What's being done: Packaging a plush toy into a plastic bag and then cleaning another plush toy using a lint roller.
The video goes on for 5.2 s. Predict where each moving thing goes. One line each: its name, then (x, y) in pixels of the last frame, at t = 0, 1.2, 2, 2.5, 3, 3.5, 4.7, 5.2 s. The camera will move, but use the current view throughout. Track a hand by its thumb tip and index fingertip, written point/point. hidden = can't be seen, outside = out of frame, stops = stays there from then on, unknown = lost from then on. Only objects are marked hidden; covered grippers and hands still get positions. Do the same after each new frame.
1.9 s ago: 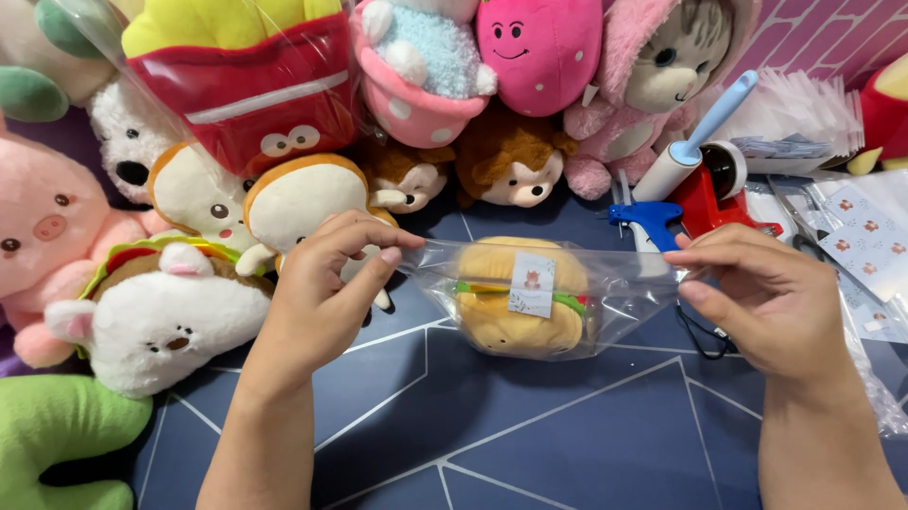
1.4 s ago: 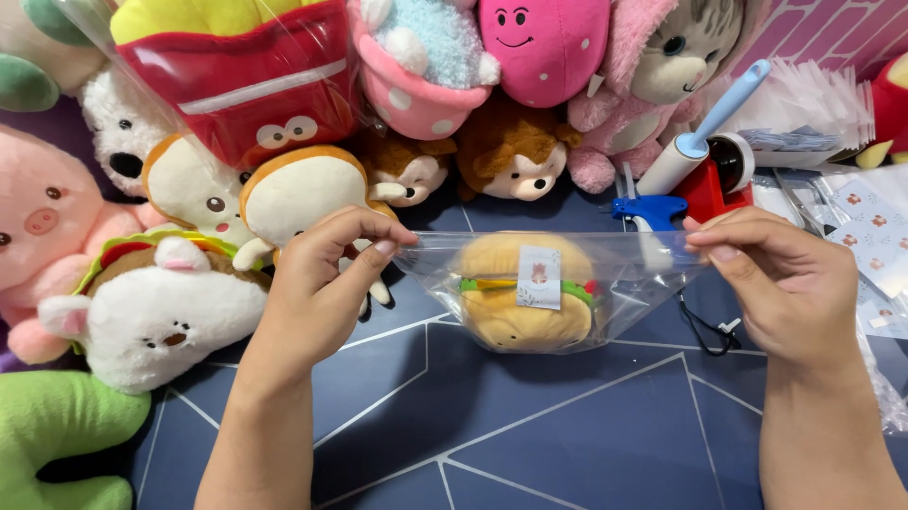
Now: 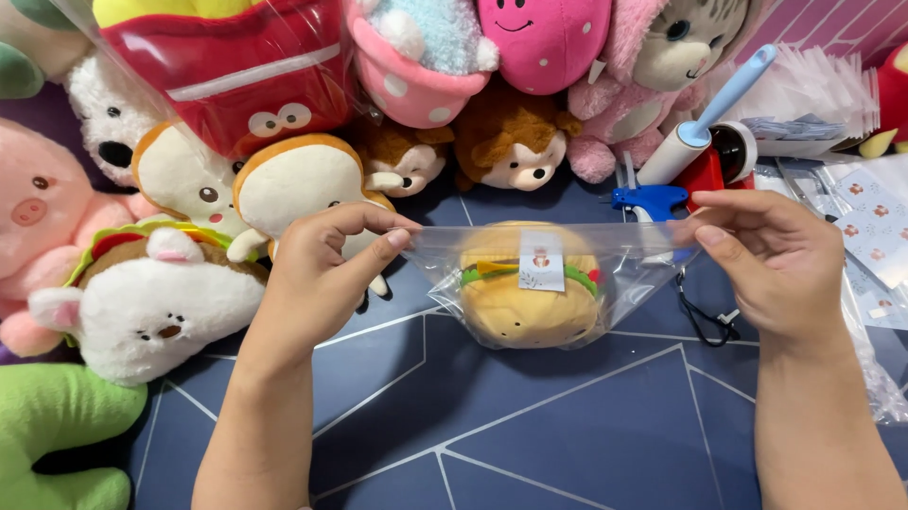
left hand: (404, 230)/(418, 233) (401, 234)/(419, 218) (426, 267)/(428, 249) (421, 230)/(427, 234) (402, 230)/(423, 229) (409, 235)/(429, 243) (425, 244)/(433, 244) (426, 268)/(441, 277)
right hand: (699, 229)/(698, 197) (707, 228)/(714, 227) (657, 285)/(654, 243) (667, 246)/(664, 245) (685, 242)/(681, 225) (695, 241)/(683, 232) (643, 271)/(640, 269) (654, 270)/(655, 293)

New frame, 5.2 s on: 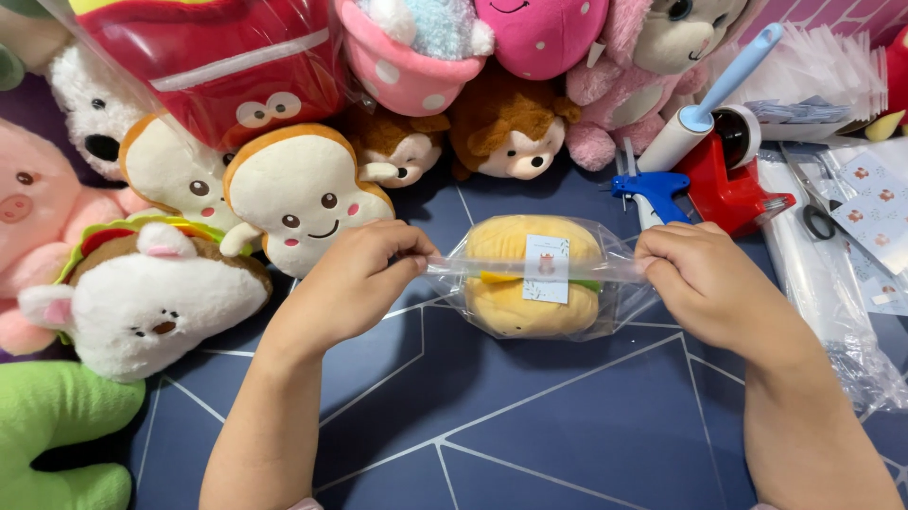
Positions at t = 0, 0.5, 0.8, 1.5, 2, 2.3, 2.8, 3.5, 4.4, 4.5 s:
burger plush in clear plastic bag: (533, 276) (525, 281) (525, 289) (526, 259) (528, 263) (532, 286) (531, 302) (526, 294) (511, 288) (511, 286)
left hand: (421, 260)/(437, 269) (415, 259)/(393, 277) (422, 267)/(406, 293) (451, 232)/(463, 238) (402, 221)/(419, 213) (403, 225)/(432, 238) (402, 265)/(442, 279) (440, 265)/(436, 261) (433, 293)/(423, 297) (436, 292)/(427, 295)
right hand: (654, 259)/(655, 283) (629, 253)/(660, 284) (626, 278)/(656, 294) (601, 242)/(589, 256) (634, 229)/(641, 257) (664, 223)/(682, 264) (635, 282)/(678, 307) (631, 273)/(629, 266) (552, 292)/(549, 265) (554, 287)/(547, 259)

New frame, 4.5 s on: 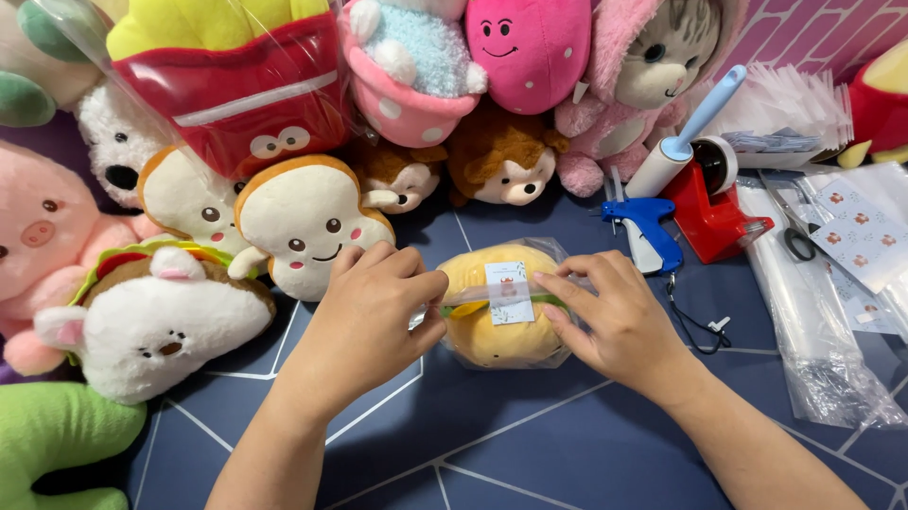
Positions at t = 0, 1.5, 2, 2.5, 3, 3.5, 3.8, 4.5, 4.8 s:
burger plush in clear plastic bag: (504, 305) (523, 309) (528, 336) (521, 332) (528, 338) stops
left hand: (434, 310)/(425, 313) (489, 312)/(486, 299) (506, 327)/(479, 334) (484, 303)/(477, 328) (476, 326)/(503, 316) (481, 330)/(527, 328) (485, 331)/(530, 330) (492, 324)/(477, 296) (494, 326)/(481, 299)
right hand: (545, 306)/(537, 279) (566, 305)/(567, 301) (587, 323)/(587, 338) (573, 296)/(578, 332) (594, 305)/(617, 333) (740, 261)/(738, 279) (817, 216)/(815, 222) (756, 211)/(755, 218) (765, 217)/(762, 220)

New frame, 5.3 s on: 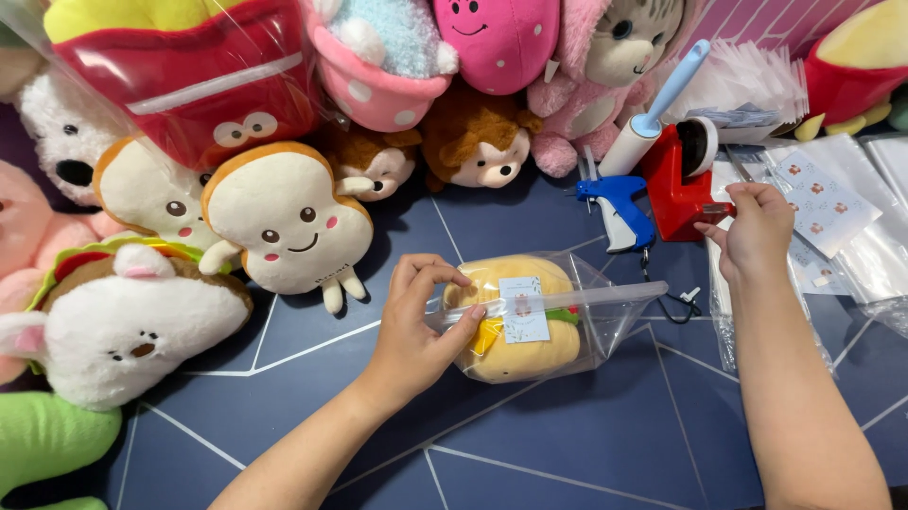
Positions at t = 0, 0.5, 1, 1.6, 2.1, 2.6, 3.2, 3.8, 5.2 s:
left hand: (479, 307)/(466, 286) (482, 309)/(473, 292) (482, 309)/(473, 292) (483, 311)/(474, 294) (483, 311)/(483, 290) (484, 312)/(479, 293) (485, 313)/(480, 294) (481, 314)/(504, 294) (490, 322)/(505, 301)
right hand: (735, 192)/(730, 192) (732, 204)/(729, 201) (722, 208)/(722, 213) (710, 213)/(707, 217) (746, 213)/(744, 215) (653, 303)/(639, 304) (654, 308)/(638, 308) (545, 330)/(540, 334) (526, 260)/(541, 236)

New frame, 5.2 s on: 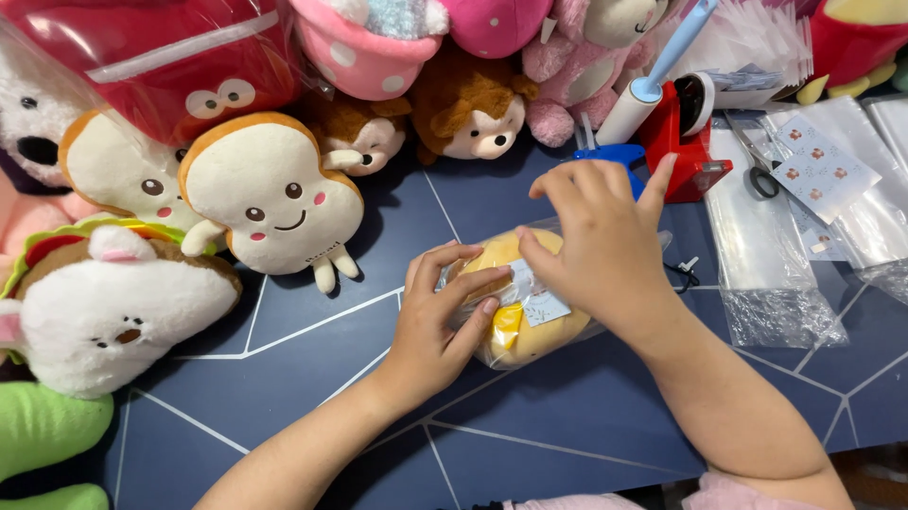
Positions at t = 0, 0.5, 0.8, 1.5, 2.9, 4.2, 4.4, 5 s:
burger plush in clear plastic bag: (525, 296) (518, 287) (518, 284) (521, 277) (517, 239) (520, 249) (514, 241) (512, 241)
left hand: (490, 297)/(505, 274) (472, 282)/(460, 256) (475, 277)/(451, 290) (455, 269)/(460, 277) (463, 280)/(440, 217) (499, 315)/(443, 234) (498, 309)/(436, 233) (499, 311)/(437, 230)
right hand: (525, 232)/(541, 206) (662, 250)/(656, 226) (620, 274)/(596, 256) (609, 284)/(583, 249) (552, 307)/(566, 242) (734, 155)/(714, 166) (731, 151)/(718, 163) (725, 159)/(718, 161)

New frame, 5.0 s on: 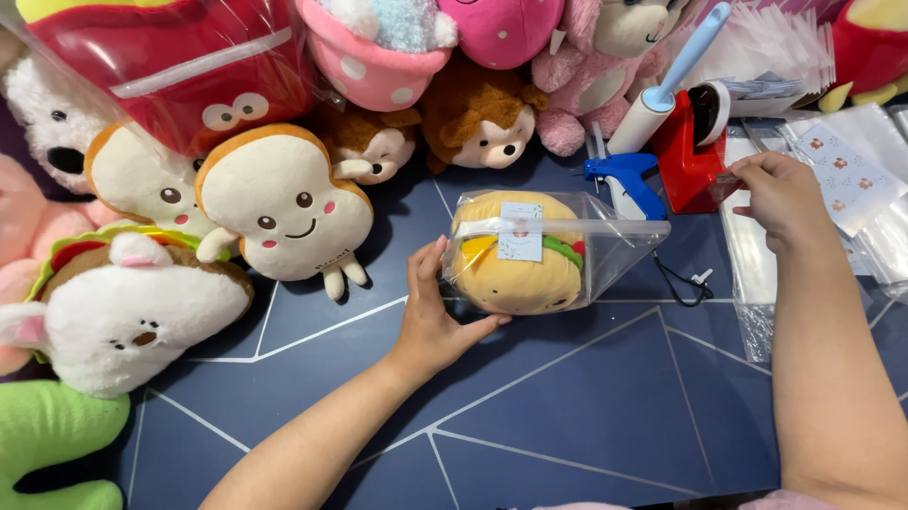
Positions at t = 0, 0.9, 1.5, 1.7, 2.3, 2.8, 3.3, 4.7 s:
right hand: (740, 170)/(733, 172) (744, 182)/(744, 189) (738, 194)/(733, 201) (722, 198)/(723, 203) (722, 201)/(723, 204) (721, 202)/(719, 209) (722, 203)/(721, 206) (612, 221)/(613, 219)

